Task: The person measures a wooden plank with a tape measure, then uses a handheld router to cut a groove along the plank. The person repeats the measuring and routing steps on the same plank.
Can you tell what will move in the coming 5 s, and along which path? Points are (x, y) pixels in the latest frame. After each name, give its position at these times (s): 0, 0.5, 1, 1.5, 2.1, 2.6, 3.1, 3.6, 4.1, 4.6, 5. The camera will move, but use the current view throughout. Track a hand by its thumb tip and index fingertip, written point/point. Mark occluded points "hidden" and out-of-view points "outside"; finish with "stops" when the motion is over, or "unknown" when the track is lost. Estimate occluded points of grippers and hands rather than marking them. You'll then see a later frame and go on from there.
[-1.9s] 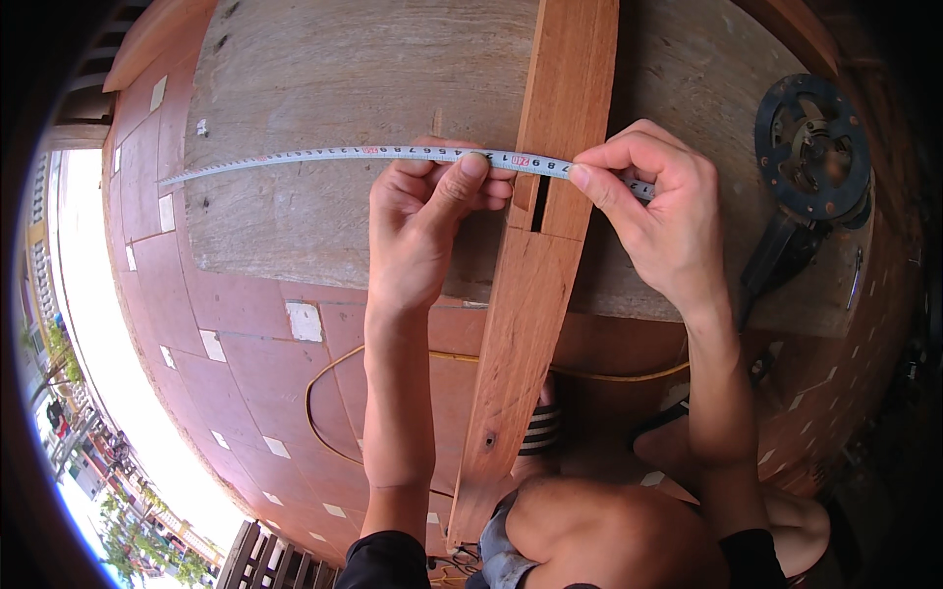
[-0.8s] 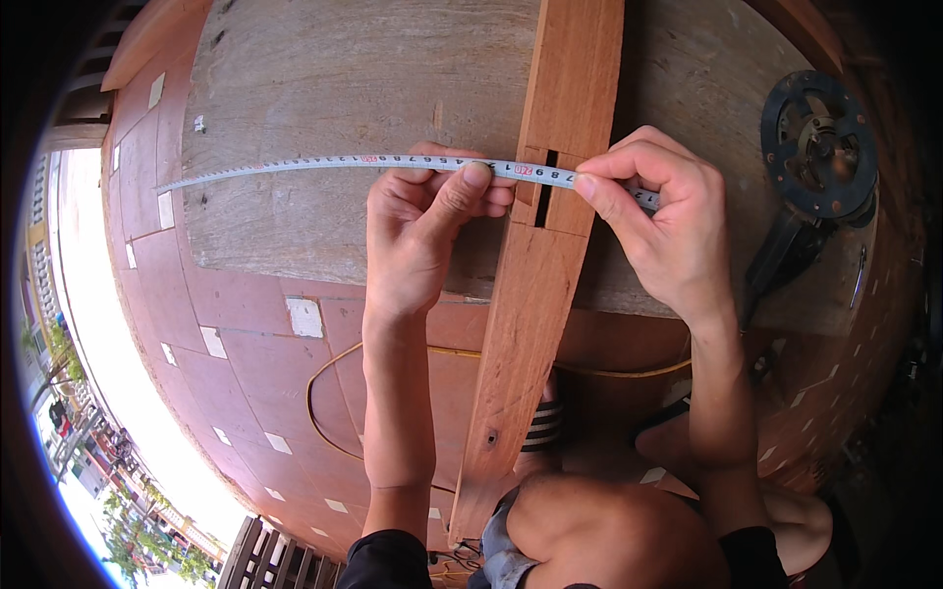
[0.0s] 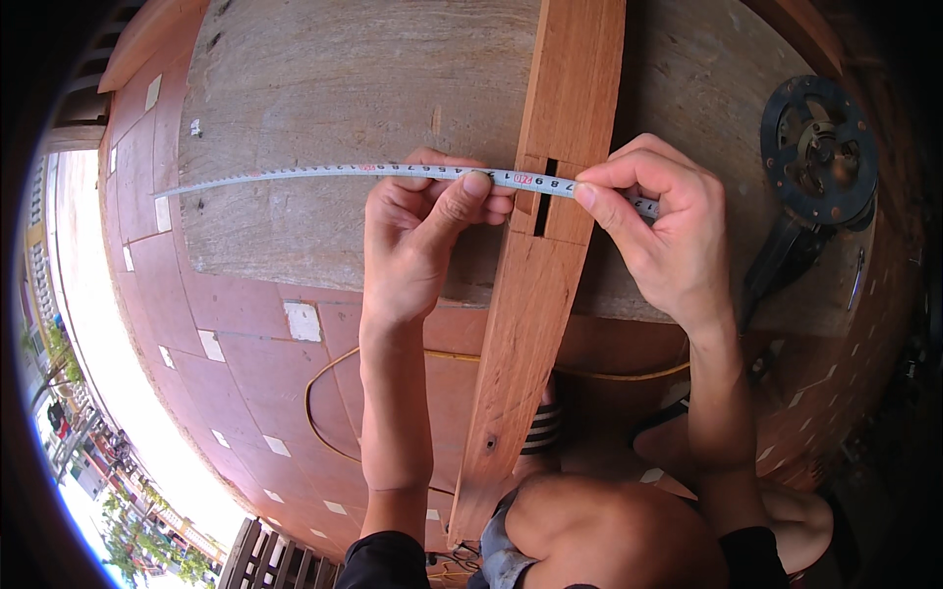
white measuring tape strip: (379, 169) (377, 169) (375, 173) outside (857, 261) (861, 235) (868, 239) stops
curved wooden plank with a slot: (547, 243) (547, 243) (547, 243) (547, 243) (529, 101) (595, 88) (554, 53) (556, 27) (562, 35) outside outside
blue and green handheld router: (821, 165) (821, 165) (821, 165) (821, 165) (821, 165) (821, 165) (821, 165) (821, 165) (823, 158) (826, 163) (838, 151)
left hand: (473, 179)/(485, 173) (476, 180)/(485, 175) (469, 181)/(478, 179) (384, 308)/(393, 290) (462, 391)/(457, 346) (490, 382)/(479, 345) (504, 225)/(446, 199) (549, 109)/(489, 74) (536, 149)/(475, 104) outside (608, 9)/outside
right hand: (586, 187)/(590, 184) (585, 187)/(589, 184) (582, 190)/(586, 187) (838, 244)/(834, 239) (810, 321)/(810, 318) (842, 321)/(842, 318) (848, 258)/(855, 252) (775, 250)/(774, 256) (804, 251)/(786, 244) (819, 270)/(816, 233) (842, 248)/(844, 225)

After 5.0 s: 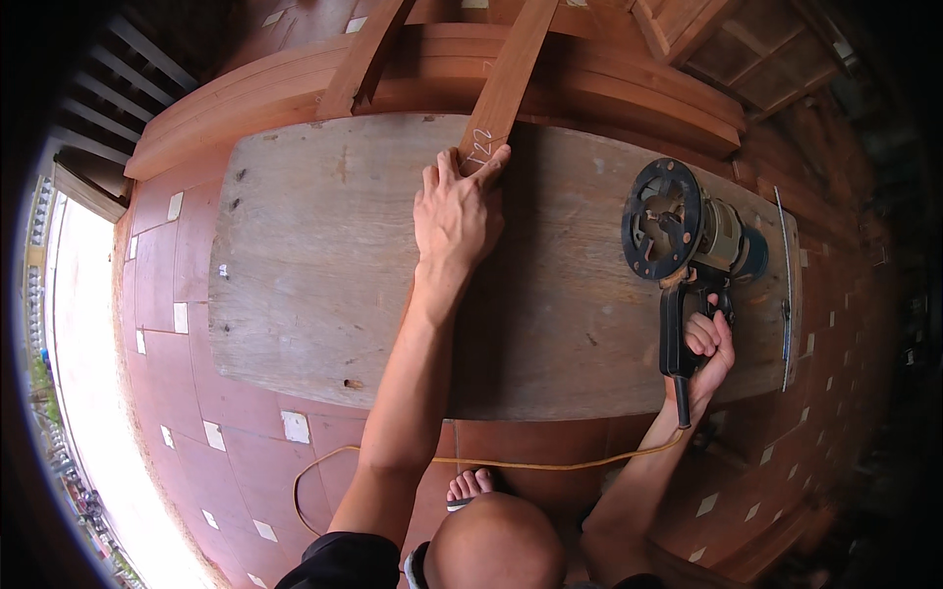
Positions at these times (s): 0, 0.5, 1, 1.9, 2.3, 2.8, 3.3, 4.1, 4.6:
curved wooden plank with a slot: (488, 133) (488, 132) (482, 106) hidden hidden hidden hidden hidden hidden
blue and green handheld router: (698, 236) (636, 153) (567, 121) (548, 131) (548, 122) (545, 120) (547, 120) (542, 133) (545, 128)
left hand: (489, 194)/(504, 149) (463, 156)/(456, 135) (495, 162)/(472, 139) (492, 149)/(465, 140) (490, 148)/(463, 145) (493, 147)/(459, 138) (500, 145)/(444, 127) (488, 154)/(434, 130) (479, 155)/(436, 136)
right hand: (722, 314)/(719, 295) (624, 259)/(641, 228) (555, 250)/(565, 211) (579, 210)/(583, 198) (586, 207)/(587, 193) (586, 202)/(587, 187) (584, 206)/(585, 191) (577, 219)/(580, 205) (580, 215)/(580, 200)

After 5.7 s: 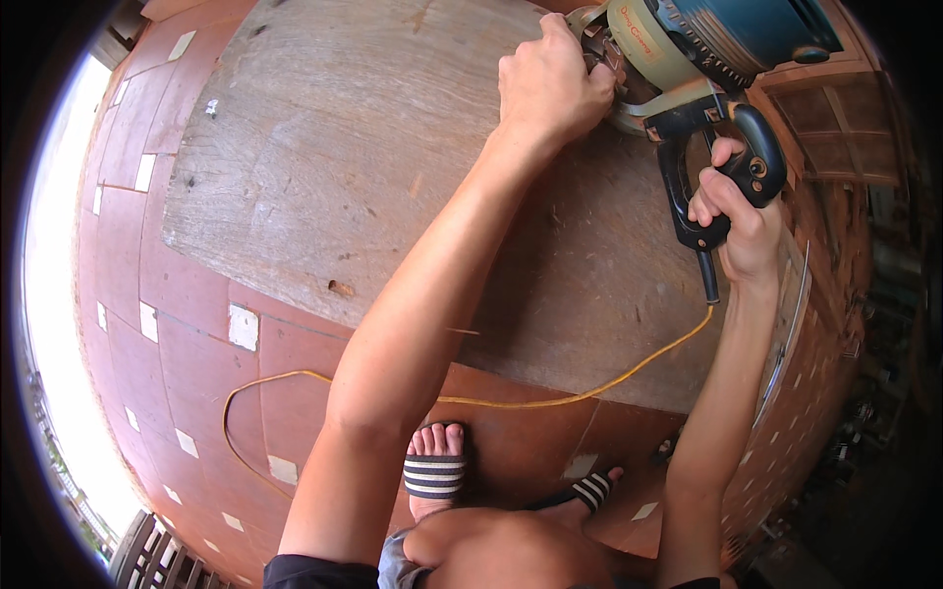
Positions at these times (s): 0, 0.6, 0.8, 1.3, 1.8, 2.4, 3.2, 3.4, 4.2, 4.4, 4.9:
blue and green handheld router: (678, 62) (685, 72) (687, 74) (689, 58) (699, 60) (702, 56) (683, 61) (686, 61) (668, 88) (667, 89) (677, 67)
left hand: (606, 63)/(561, 45) (614, 76)/(568, 47) (614, 77)/(573, 57) (611, 73)/(573, 54) (626, 89)/(589, 75) (631, 87)/(595, 73) (611, 70)/(570, 39) (625, 76)/(572, 52) (594, 76)/(561, 65) (589, 74)/(556, 61) (617, 75)/(574, 59)
right hand: (708, 171)/(713, 156) (690, 181)/(699, 166) (687, 186)/(699, 173) (699, 179)/(705, 162) (726, 179)/(729, 162) (735, 168)/(737, 149) (716, 167)/(719, 149) (717, 169)/(720, 150) (690, 187)/(699, 174) (689, 189)/(697, 176) (709, 173)/(713, 159)

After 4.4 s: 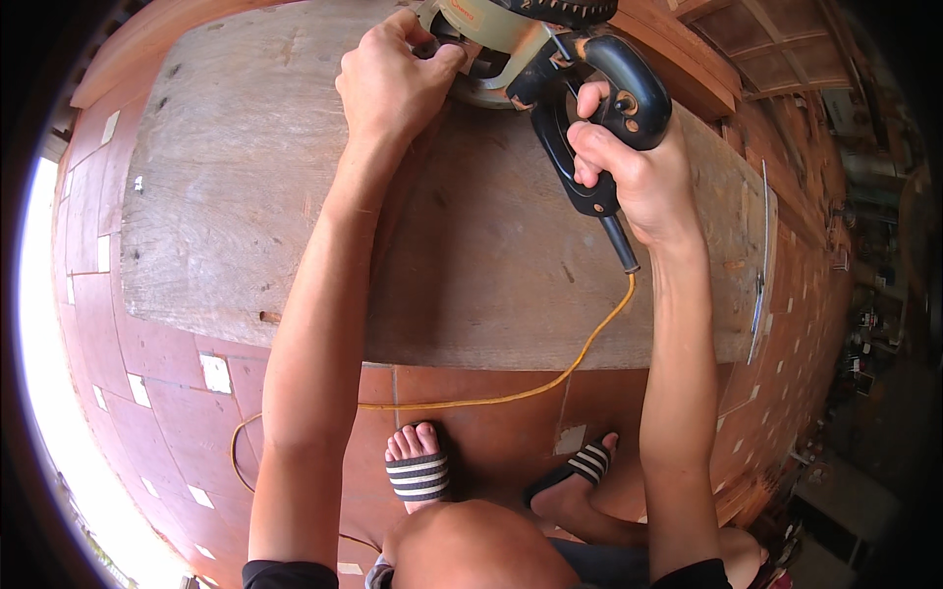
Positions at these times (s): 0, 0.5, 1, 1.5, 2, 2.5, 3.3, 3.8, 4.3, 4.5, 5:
blue and green handheld router: (528, 35) (532, 9) (534, 1) (563, 0) outside outside (545, 7) (528, 11) (527, 12) (527, 12) (507, 20)
left hand: (451, 47)/(420, 46) (477, 39)/(435, 38) (468, 32)/(431, 31) (486, 50)/(449, 49) (506, 54)/(466, 50) (501, 49)/(466, 44) (485, 35)/(449, 32) (469, 37)/(414, 20) (469, 22)/(429, 1) (471, 22)/(431, 1) (459, 39)/(418, 38)
right hand: (572, 130)/(578, 113) (593, 106)/(596, 91) (599, 95)/(598, 78) (622, 110)/(622, 86) (645, 88)/(641, 73) (642, 87)/(639, 69) (613, 95)/(613, 75) (599, 99)/(599, 75) (600, 96)/(598, 73) (600, 95)/(599, 74) (586, 94)/(585, 81)

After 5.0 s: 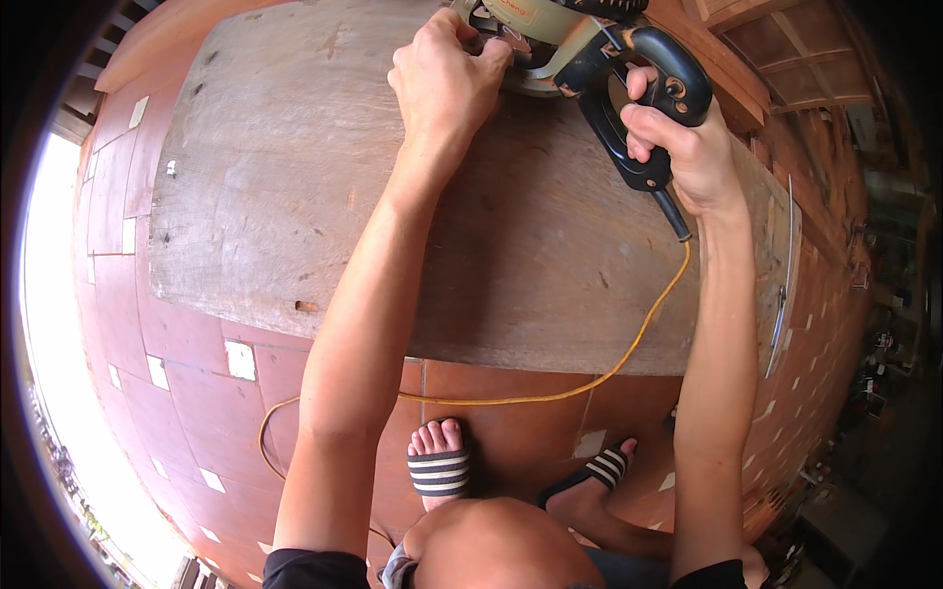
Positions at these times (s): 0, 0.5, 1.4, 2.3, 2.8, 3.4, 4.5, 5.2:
blue and green handheld router: (553, 29) (562, 43) (585, 46) (607, 13) (592, 19) (572, 30) (552, 37) (556, 38)
left hand: (504, 45)/(462, 41) (505, 48)/(465, 49) (529, 58)/(480, 56) (546, 59)/(503, 55) (532, 49)/(495, 50) (514, 41)/(477, 43) (489, 38)/(454, 37) (484, 43)/(450, 38)
right hand: (628, 107)/(627, 94) (624, 131)/(626, 116) (652, 121)/(654, 106) (676, 106)/(672, 82) (664, 102)/(665, 88) (642, 107)/(645, 89) (620, 107)/(621, 93) (616, 116)/(617, 103)

